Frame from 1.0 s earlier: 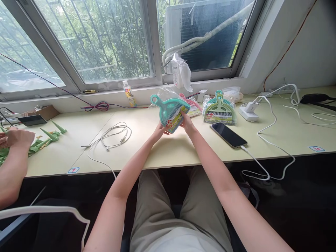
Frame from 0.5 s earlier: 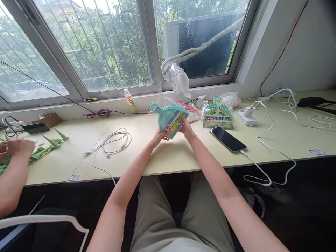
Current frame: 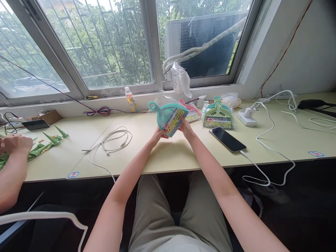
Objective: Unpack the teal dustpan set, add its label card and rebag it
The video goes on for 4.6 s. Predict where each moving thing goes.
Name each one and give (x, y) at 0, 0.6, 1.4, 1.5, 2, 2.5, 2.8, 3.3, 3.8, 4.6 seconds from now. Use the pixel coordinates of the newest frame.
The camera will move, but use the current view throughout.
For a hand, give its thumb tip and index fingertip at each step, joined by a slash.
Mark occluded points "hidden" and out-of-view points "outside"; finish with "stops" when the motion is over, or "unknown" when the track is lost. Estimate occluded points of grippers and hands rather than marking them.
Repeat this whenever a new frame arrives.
right hand: (179, 114)/(176, 117) (174, 122)/(177, 119) (174, 122)/(177, 120) (174, 122)/(177, 121) (174, 122)/(176, 120) (173, 123)/(175, 120) (174, 123)/(174, 119) (173, 123)/(173, 120) (172, 124)/(173, 121) (169, 125)/(171, 121)

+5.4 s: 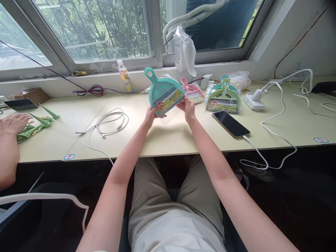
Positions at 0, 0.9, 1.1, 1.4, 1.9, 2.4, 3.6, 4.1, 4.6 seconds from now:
teal dustpan and brush set in a clear bag with label card: (165, 94) (161, 105) (162, 104) (163, 107) (169, 101) (167, 103) (173, 98) (194, 94) (187, 93)
left hand: (161, 108)/(161, 104) (155, 113)/(159, 112) (156, 113)/(160, 114) (156, 114)/(160, 114) (166, 112)/(152, 98) (160, 107)/(159, 108) (167, 109)/(165, 107) (185, 104)/(184, 102) (180, 104)/(176, 102)
right hand: (183, 95)/(180, 97) (175, 104)/(173, 106) (176, 104)/(175, 105) (172, 108)/(176, 102) (180, 106)/(182, 101) (176, 107)/(179, 103) (190, 99)/(191, 91) (201, 105)/(201, 98) (199, 107)/(197, 100)

